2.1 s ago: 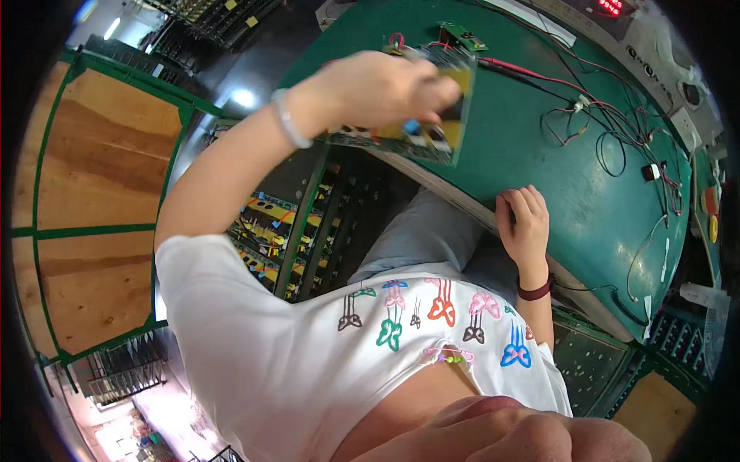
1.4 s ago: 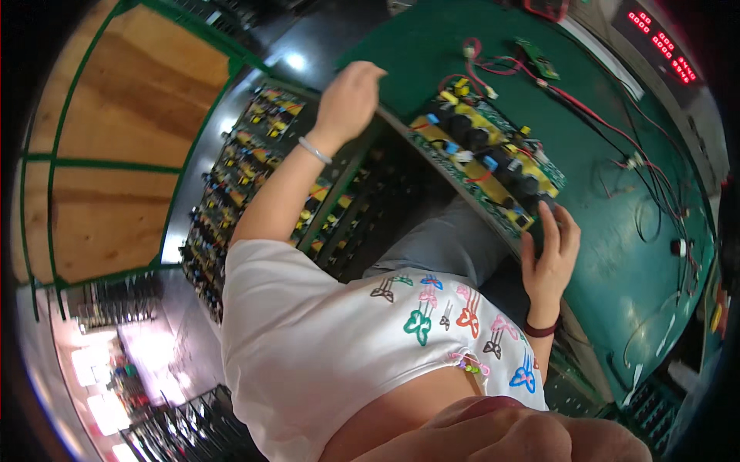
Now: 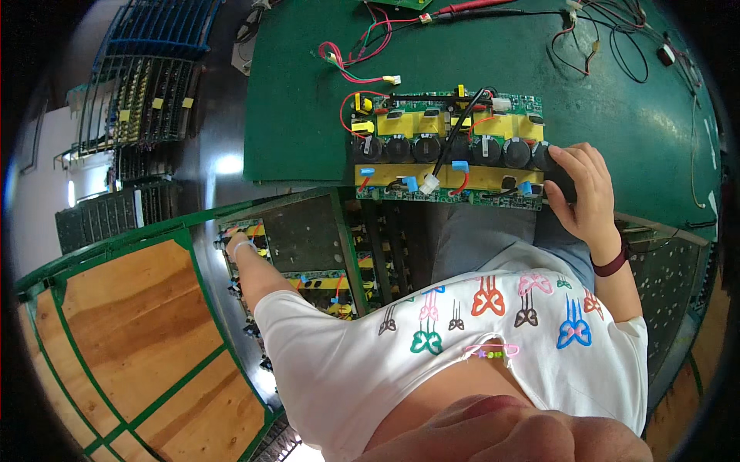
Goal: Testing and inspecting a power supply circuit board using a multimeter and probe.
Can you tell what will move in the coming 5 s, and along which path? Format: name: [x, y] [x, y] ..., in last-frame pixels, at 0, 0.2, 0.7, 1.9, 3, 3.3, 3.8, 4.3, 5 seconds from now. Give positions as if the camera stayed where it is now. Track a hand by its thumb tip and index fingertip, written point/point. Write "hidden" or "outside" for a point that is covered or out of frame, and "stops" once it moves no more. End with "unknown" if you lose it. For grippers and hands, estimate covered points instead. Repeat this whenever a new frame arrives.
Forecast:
power supply circuit board: [449, 149] [449, 149] [449, 149] [449, 149] [441, 126] [430, 132] [426, 125] [422, 130] [422, 130]
power supply circuit board: [247, 237] [257, 233] [210, 266] [632, 177] [607, 150] [586, 139] stops
pink wire harness with white plugs: [349, 69] [349, 69] [349, 69] [349, 69] [349, 69] [349, 69] [349, 69] [374, 56] [458, 11]
small green indicator board: [402, 3] [402, 3] [402, 3] [402, 3] [402, 3] [402, 3] [402, 3] [402, 3] outside
red-black lead with translucent connector: [573, 50] [573, 50] [573, 50] [573, 50] [573, 50] [573, 50] [573, 50] [573, 50] [604, 45]
black cable with white plug: hidden hidden hidden [661, 165] [631, 136] [613, 124] [608, 119] stops
left hand: [237, 237]/[237, 248] [247, 226]/[249, 234] [208, 276]/[207, 274] [591, 186]/[620, 144] [427, 139]/[430, 119] [406, 138]/[410, 119] [400, 144]/[404, 105] [363, 78]/[372, 65] [458, 22]/[456, 15]
right hand: [550, 180]/[553, 146] [546, 182]/[548, 147] [549, 182]/[553, 145] [664, 209]/[681, 178] [647, 177]/[661, 156] [630, 164]/[650, 144] [653, 145]/[663, 121] [597, 72]/[589, 49] [602, 58]/[593, 39]

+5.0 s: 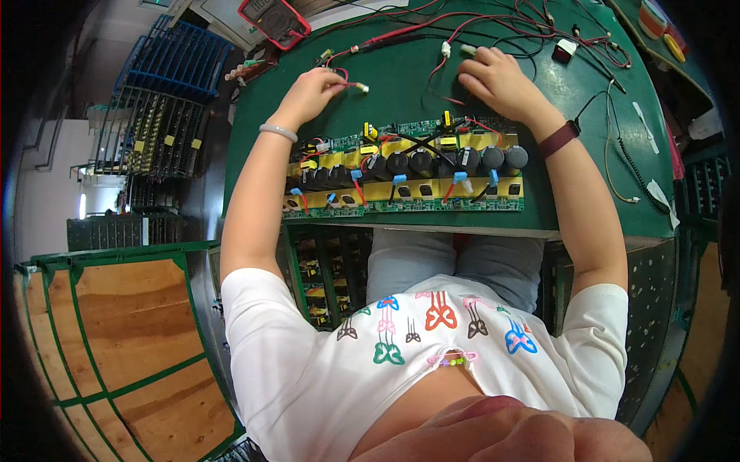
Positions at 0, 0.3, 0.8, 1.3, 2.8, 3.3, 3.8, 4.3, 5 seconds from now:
pink wire harness with white plugs: [345, 81] [363, 84] [403, 106] [421, 127] [369, 109] stops
small green indicator board: [315, 65] [325, 56] [323, 73] [333, 80] stops
red-black lead with translucent connector: [453, 67] [484, 69] [468, 69] [461, 92] [481, 73] [495, 53] [515, 46] [503, 54] [497, 56]
black cable with white plug: [419, 143] [419, 143] [443, 129] [476, 61] [429, 73] [446, 55] [494, 61] [489, 77] [477, 71]
left hand: [341, 91]/[342, 85] [350, 85]/[350, 78] [395, 110]/[401, 102] [420, 131]/[422, 125] [461, 79]/[468, 72] [436, 40]/[454, 50] [497, 65]/[503, 83] [488, 67]/[493, 95] [474, 61]/[473, 90]
right hand: [469, 80]/[457, 65] [508, 59]/[482, 39] [454, 132]/[443, 120] [471, 102]/[473, 99] [486, 72]/[475, 56] [500, 47]/[499, 47] [525, 39]/[512, 37] [511, 46]/[501, 46] [502, 53]/[498, 47]

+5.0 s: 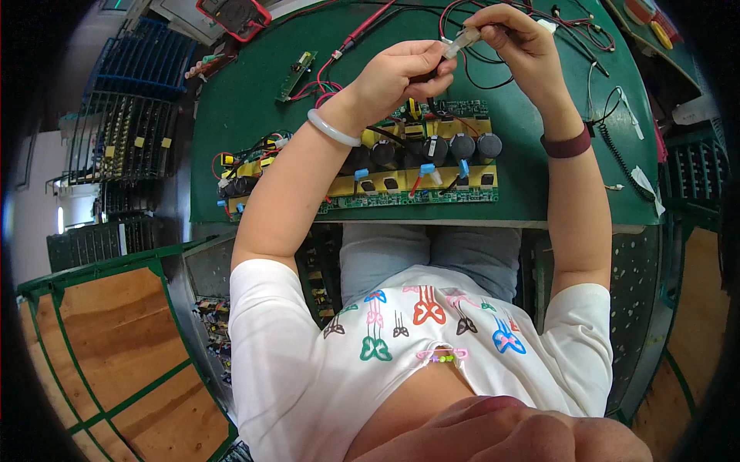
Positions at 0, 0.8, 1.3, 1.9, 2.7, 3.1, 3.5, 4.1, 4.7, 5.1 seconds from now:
red-black lead with translucent connector: [468, 37] [450, 43] [393, 56] stops
black cable with white plug: [445, 53] [430, 56] [365, 81] stops
gray test probe with yellow lead: [591, 57] [591, 57] [591, 57] [591, 57] [594, 60] [536, 96] [592, 111] [522, 193] [527, 208] [527, 206]
left hand: [442, 43]/[441, 75] [434, 35]/[437, 69] [359, 50]/[333, 30] [299, 177]/[304, 168] [364, 234]/[371, 231] [490, 260]/[495, 168] [460, 285]/[470, 282] [428, 224]/[431, 216] [437, 218]/[432, 214] [445, 217]/[440, 210]
right hand: [475, 34]/[470, 27] [463, 34]/[457, 30] [544, 22]/[547, 9] [529, 22]/[530, 16] [596, 41]/[600, 36] [573, 65]/[559, 59] [602, 94]/[588, 69] [500, 191]/[526, 171] [491, 199]/[510, 198] [489, 199]/[509, 197]

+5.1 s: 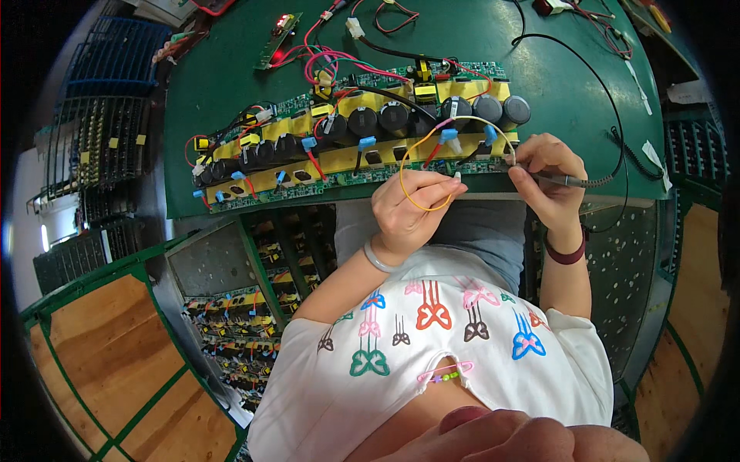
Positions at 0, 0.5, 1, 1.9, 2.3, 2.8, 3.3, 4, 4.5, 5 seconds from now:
gray test probe with yellow lead: [558, 179] [547, 192] [542, 185] [568, 193] [570, 195] [560, 189] [562, 179] [517, 11] [519, 30] [518, 32]
right hand: [509, 171]/[532, 169] [498, 176]/[522, 176] [500, 169]/[521, 172] [533, 167]/[549, 179] [529, 167]/[547, 177] [523, 165]/[541, 176] [528, 161]/[545, 169] [497, 34]/[501, 35] [501, 44]/[505, 45] [497, 44]/[504, 44]

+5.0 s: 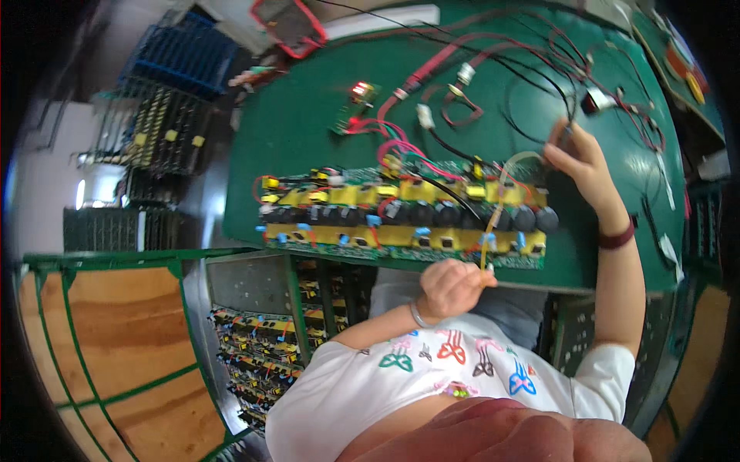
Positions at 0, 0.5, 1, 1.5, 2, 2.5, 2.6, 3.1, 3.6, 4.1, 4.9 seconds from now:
pink wire harness with white plugs: [393, 150] [393, 150] [393, 150] [393, 150] [393, 150] [393, 150] [393, 150] [393, 150] [393, 150] [393, 150] [379, 137]
gray test probe with yellow lead: [564, 139] [566, 140] [551, 144] [539, 142] [543, 154] [539, 159] [539, 156] [584, 143] [594, 114] [602, 111] [590, 120]
left hand: [488, 275]/[488, 272] [492, 275]/[490, 270] [488, 275]/[489, 273] [490, 274]/[490, 271] [494, 273]/[492, 269] [495, 270]/[494, 266] [495, 270]/[493, 266] [501, 283]/[498, 278] [572, 293]/[581, 282] [498, 217]/[509, 198] [446, 164]/[463, 153]
right hand: [545, 147]/[551, 146] [547, 147]/[552, 148] [528, 152]/[526, 153] [521, 151]/[525, 154] [525, 153]/[528, 157] [530, 148]/[531, 152] [531, 148]/[532, 151] [578, 120]/[571, 122] [584, 102]/[601, 87] stops

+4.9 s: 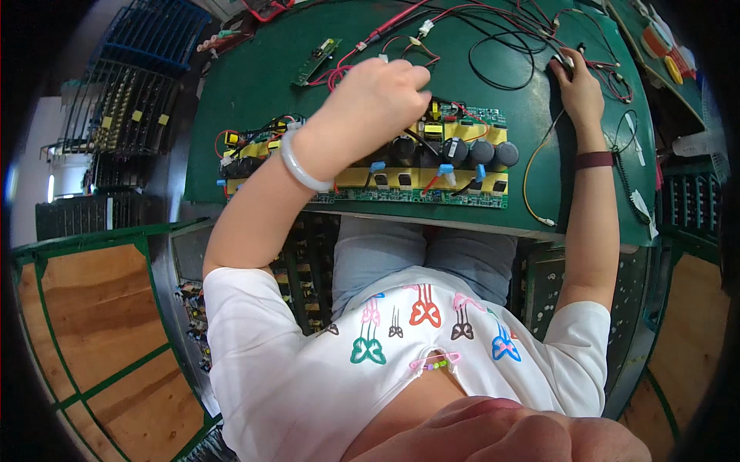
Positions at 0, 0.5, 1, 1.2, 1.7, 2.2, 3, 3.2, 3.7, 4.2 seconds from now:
pink wire harness with white plugs: [336, 79] [328, 89] [320, 83] [317, 83] [313, 82] [321, 77] [299, 102] stops
red-black lead with translucent connector: [421, 51] [421, 51] [421, 51] [421, 51] [421, 51] [421, 51] [421, 51] [414, 23] [438, 26] [478, 43]
black cable with white plug: [391, 77] [391, 77] [391, 77] [391, 77] [391, 77] [391, 77] [389, 69] [429, 52] [426, 56] [447, 70]
left hand: [403, 103]/[421, 94] [326, 122]/[326, 118] [325, 123]/[326, 121] [330, 122]/[329, 122] [332, 123]/[330, 124] [341, 118]/[344, 115] [423, 128]/[417, 112] [397, 75]/[400, 84] [437, 49]/[435, 40] [451, 77]/[449, 66]
right hand: [552, 60]/[562, 51] [559, 61]/[569, 51] [567, 64]/[576, 52] [570, 66]/[580, 55] [570, 64]/[580, 52] [565, 58]/[580, 46] [430, 97]/[422, 78] [434, 62]/[429, 60] [445, 71]/[446, 66] [492, 33]/[478, 36]

